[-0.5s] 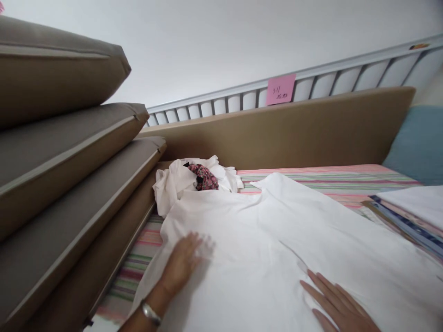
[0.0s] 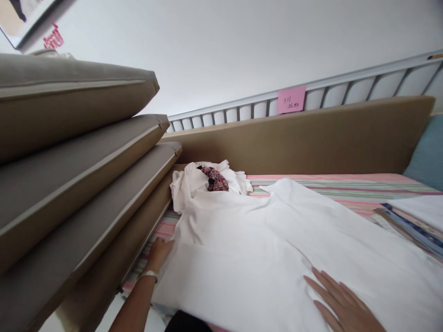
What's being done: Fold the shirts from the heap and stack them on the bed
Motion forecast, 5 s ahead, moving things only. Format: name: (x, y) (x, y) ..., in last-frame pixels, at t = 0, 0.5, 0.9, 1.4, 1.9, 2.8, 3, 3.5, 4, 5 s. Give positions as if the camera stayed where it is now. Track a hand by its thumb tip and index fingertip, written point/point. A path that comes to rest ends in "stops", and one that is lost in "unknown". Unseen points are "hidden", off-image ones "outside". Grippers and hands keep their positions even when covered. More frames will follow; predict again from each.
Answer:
white collared shirt with MOKU label: (280, 258) (283, 261) (283, 259) (282, 260) (284, 260) (280, 257) (283, 263) (264, 254) (253, 238) (248, 244)
right hand: (316, 307)/(304, 279) (316, 307)/(305, 279) (317, 307)/(305, 279) (317, 307)/(305, 280) (317, 307)/(305, 280) (323, 300)/(308, 274) (320, 300)/(306, 274) (274, 263)/(267, 251) (209, 216)/(206, 209) (229, 194)/(230, 194)

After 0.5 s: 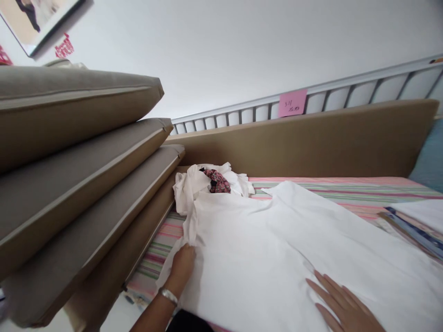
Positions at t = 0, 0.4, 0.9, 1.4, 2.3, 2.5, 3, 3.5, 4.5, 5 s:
white collared shirt with MOKU label: (284, 263) (284, 261) (283, 262) (285, 262) (281, 259) (284, 265) (265, 256) (254, 240) (249, 246) (265, 258)
right hand: (317, 310)/(305, 282) (318, 309)/(306, 282) (318, 310)/(306, 283) (318, 310)/(306, 282) (324, 302)/(309, 277) (320, 302)/(307, 276) (275, 265)/(267, 253) (211, 218)/(208, 210) (231, 196)/(232, 196) (231, 247)/(235, 249)

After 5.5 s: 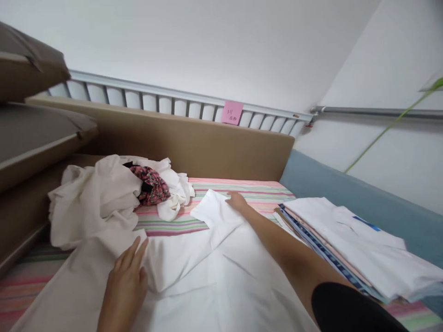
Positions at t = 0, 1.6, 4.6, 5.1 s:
white collared shirt with MOKU label: (215, 277) outside (220, 300) (206, 312)
right hand: (226, 200)/(224, 194) (316, 263)/(319, 270) (250, 259)/(247, 242) (275, 245)/(280, 233)

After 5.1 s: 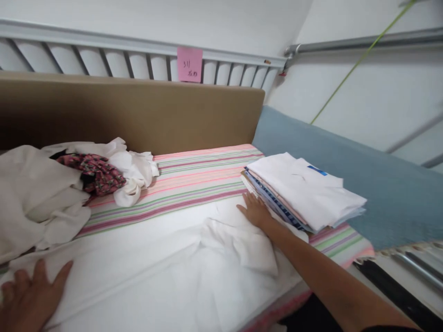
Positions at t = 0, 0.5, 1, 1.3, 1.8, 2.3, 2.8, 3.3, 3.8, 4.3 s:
white collared shirt with MOKU label: (176, 272) (169, 276) (201, 263) (204, 270) (213, 281) (200, 289) (189, 275) (183, 287) (177, 289) (190, 262)
right hand: (238, 205)/(244, 194) (240, 202)/(242, 192) (258, 211)/(247, 212) (260, 209)/(253, 218) (258, 216)/(248, 211) (256, 218)/(251, 220) (230, 202)/(229, 205) (228, 203)/(223, 198) (225, 219)/(221, 206) (226, 217)/(222, 204)

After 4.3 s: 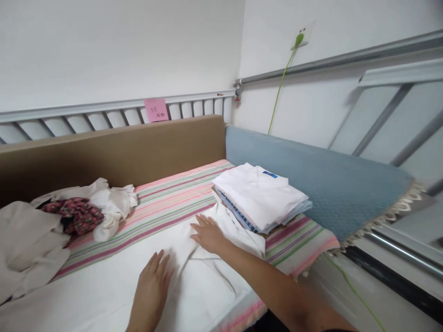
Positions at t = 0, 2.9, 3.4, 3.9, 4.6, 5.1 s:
white collared shirt with MOKU label: (156, 286) (180, 286) (178, 288) (181, 279) (189, 282) (192, 282)
left hand: (171, 274)/(170, 261) outside (61, 272)/(68, 280) (84, 258)/(87, 268) (120, 264)/(125, 278) (113, 317)/(115, 290)
right hand: (192, 235)/(192, 223) (107, 313)/(125, 266) (143, 262)/(135, 274) (126, 290)/(121, 257) (150, 246)/(151, 239) (151, 242)/(144, 237)

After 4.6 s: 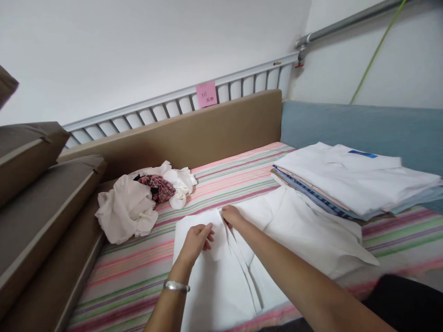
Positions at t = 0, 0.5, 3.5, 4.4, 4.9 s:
white collared shirt with MOKU label: (267, 249) (266, 250) (224, 256) (215, 265) (214, 268)
left hand: (209, 222)/(211, 234) (202, 260)/(200, 242) unknown
right hand: (219, 215)/(217, 211) (219, 212)/(211, 207) (204, 286)/(199, 280) (253, 246)/(251, 250) (251, 266)/(257, 265)

